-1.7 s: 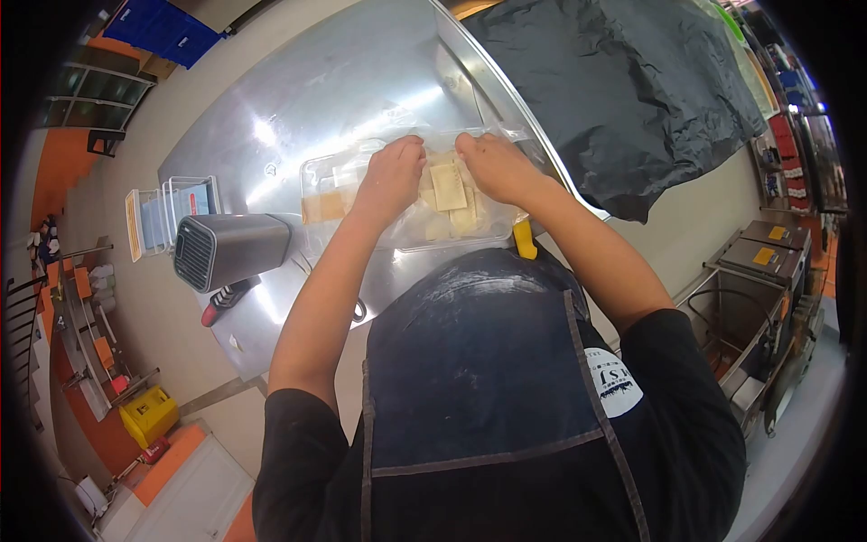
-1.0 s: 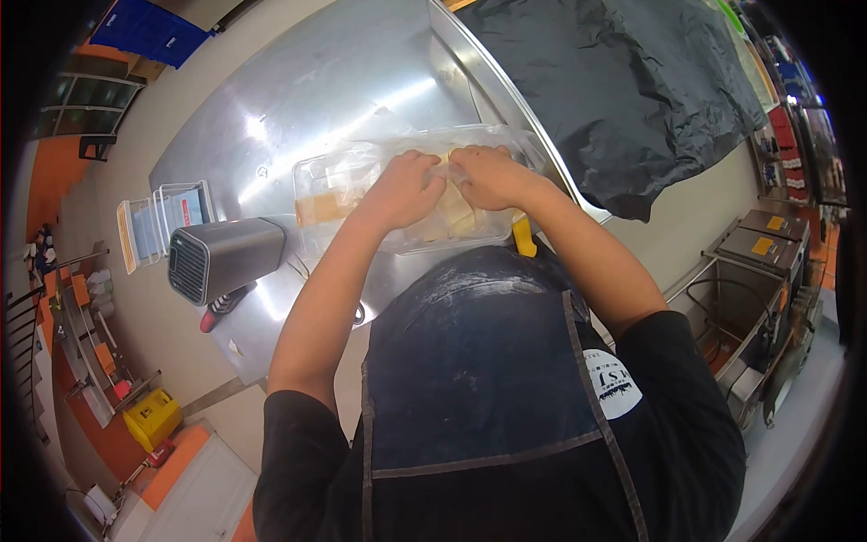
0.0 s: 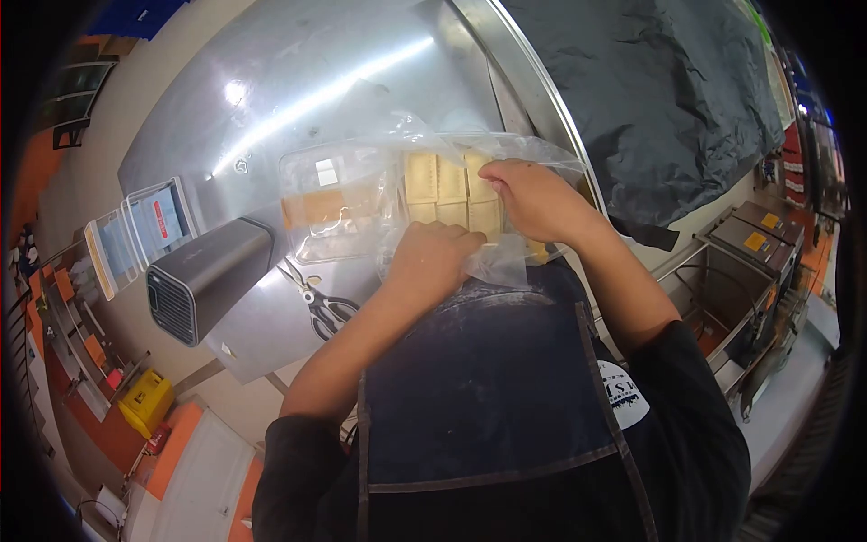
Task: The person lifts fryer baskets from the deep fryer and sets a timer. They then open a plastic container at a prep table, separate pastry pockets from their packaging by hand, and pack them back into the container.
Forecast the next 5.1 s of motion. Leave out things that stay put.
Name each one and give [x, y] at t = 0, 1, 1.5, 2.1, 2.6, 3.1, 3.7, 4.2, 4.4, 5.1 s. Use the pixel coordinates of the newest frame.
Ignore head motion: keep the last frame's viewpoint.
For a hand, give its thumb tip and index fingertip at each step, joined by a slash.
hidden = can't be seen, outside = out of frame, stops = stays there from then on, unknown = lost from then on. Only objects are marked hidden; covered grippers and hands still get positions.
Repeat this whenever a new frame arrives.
left hand: [466, 265]/[479, 242] [473, 256]/[477, 242] [469, 262]/[476, 242] [483, 256]/[475, 233] [475, 256]/[470, 233] stops
right hand: [498, 182]/[489, 175] [474, 157]/[462, 148] [478, 164]/[469, 161] [492, 235]/[490, 233] [488, 248]/[488, 239] [497, 177]/[488, 149] [469, 175]/[482, 152] [463, 176]/[482, 148] [478, 182]/[498, 156] [508, 178]/[508, 166]

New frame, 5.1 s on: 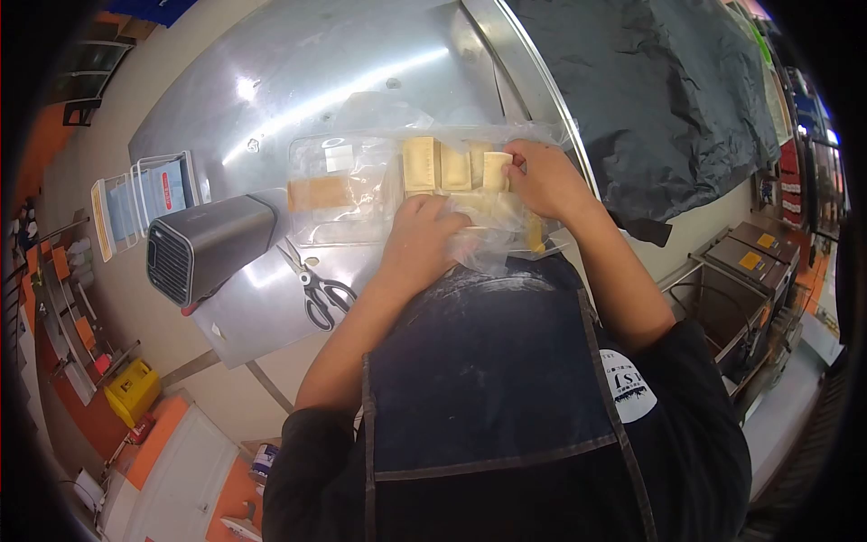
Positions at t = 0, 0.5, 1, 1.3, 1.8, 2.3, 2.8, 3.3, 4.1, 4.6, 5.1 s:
clear plastic liner sheet: [488, 222] [488, 222] [486, 219] [479, 222] [483, 234] [486, 241] [486, 243] [489, 240] [493, 240] [487, 250] [490, 244]
left hand: [472, 243]/[466, 225] [472, 242]/[466, 224] [474, 241]/[469, 221] [472, 244]/[464, 225] [470, 255]/[465, 238] [471, 256]/[466, 241] [466, 258]/[467, 240] [471, 251]/[461, 233] [461, 260]/[465, 235] stops
right hand: [509, 168]/[508, 158] [509, 173]/[507, 157] [516, 172]/[509, 149] [519, 224]/[493, 213] [497, 209]/[478, 193] [471, 194]/[466, 164] [467, 207]/[451, 159] [506, 190]/[499, 177] [501, 197]/[501, 187] [482, 217]/[466, 212] [474, 192]/[432, 183]

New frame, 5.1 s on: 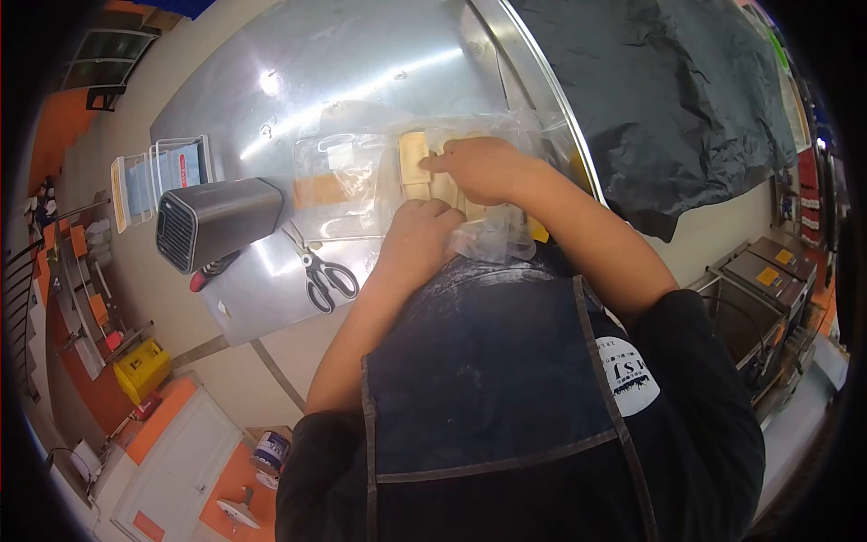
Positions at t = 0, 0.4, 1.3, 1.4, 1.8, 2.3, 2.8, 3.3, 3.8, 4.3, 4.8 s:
clear plastic liner sheet: [485, 230] [486, 227] [487, 224] [488, 224] [488, 224] [489, 224] [487, 225] [490, 227] [488, 225] [478, 202] [474, 203]
left hand: [458, 242]/[461, 221] [463, 237]/[461, 217] [467, 233]/[459, 213] [467, 233]/[459, 213] [467, 232]/[459, 213] [466, 232]/[460, 213] [467, 232]/[460, 212] [464, 233]/[460, 212] [462, 232]/[459, 212] [453, 203]/[445, 157] [433, 183]/[408, 126]
right hand: [470, 177]/[430, 168] [496, 171]/[466, 157] [496, 192]/[492, 165] [497, 193]/[492, 167] [497, 191]/[492, 165] [497, 195]/[488, 160] [537, 158]/[495, 89] [588, 138]/[618, 150] [590, 134]/[600, 132] [548, 167]/[516, 120] [576, 208]/[596, 219]

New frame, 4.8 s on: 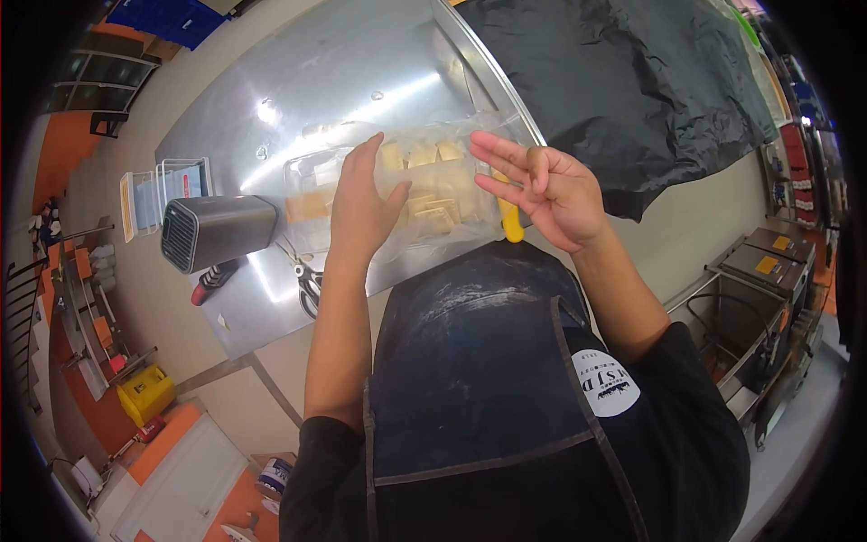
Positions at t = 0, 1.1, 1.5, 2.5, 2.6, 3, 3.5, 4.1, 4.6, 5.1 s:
clear plastic clamshell container with yellow tape: [387, 195] [387, 195] [387, 195] [387, 195] [387, 195] [387, 195] [376, 192] [383, 182] stops
clear plastic liner sheet: [436, 186] [436, 186] [436, 186] [428, 185] [426, 183] [426, 183] [426, 183] [426, 183] [455, 144] [416, 168]
left hand: [405, 184]/[379, 134] [362, 219]/[330, 187] [357, 227]/[324, 200] [377, 244]/[370, 230] [335, 256]/[328, 245] [307, 253]/[281, 244] [308, 230]/[283, 225] [425, 242]/[414, 203] [434, 182]/[400, 154] [415, 186]/[398, 160]
right hand: [526, 184]/[543, 188] [523, 168]/[493, 115] [512, 168]/[481, 116] [442, 209]/[437, 183] [441, 216]/[433, 189] [471, 244]/[474, 229] [464, 209]/[488, 191] [463, 206]/[457, 189] [482, 144]/[483, 131] [450, 152]/[435, 144]

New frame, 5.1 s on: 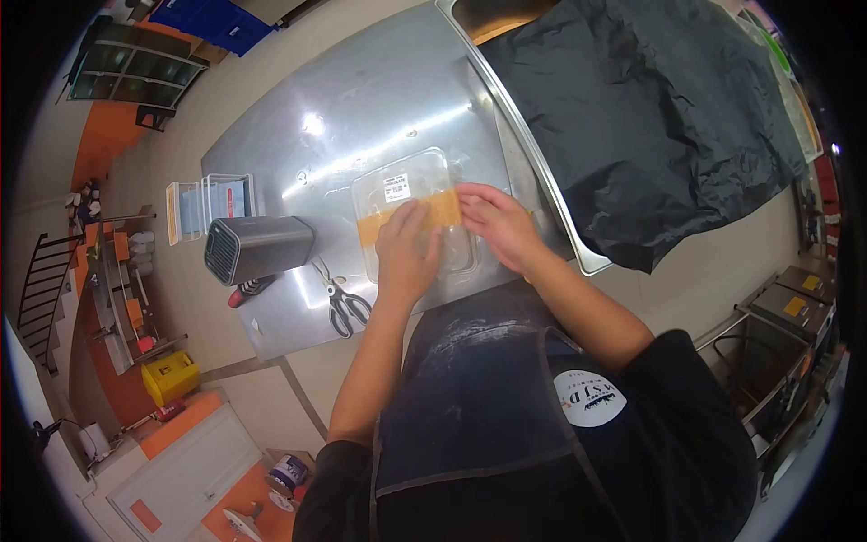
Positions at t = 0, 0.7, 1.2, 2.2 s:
clear plastic clamshell container with yellow tape: [412, 218] [421, 228] [502, 309] [713, 367]
clear plastic liner sheet: [440, 210] [433, 241] [493, 329] [709, 376]
small pastry scrap: [340, 279] [340, 279] [341, 277] [767, 454]
left hand: [436, 229]/[422, 204] [383, 236]/[377, 239] [339, 288]/[341, 274] [779, 463]/[783, 445]
right hand: [471, 200]/[459, 189] [450, 237]/[450, 225] [529, 349]/[532, 313] [719, 403]/[722, 377]

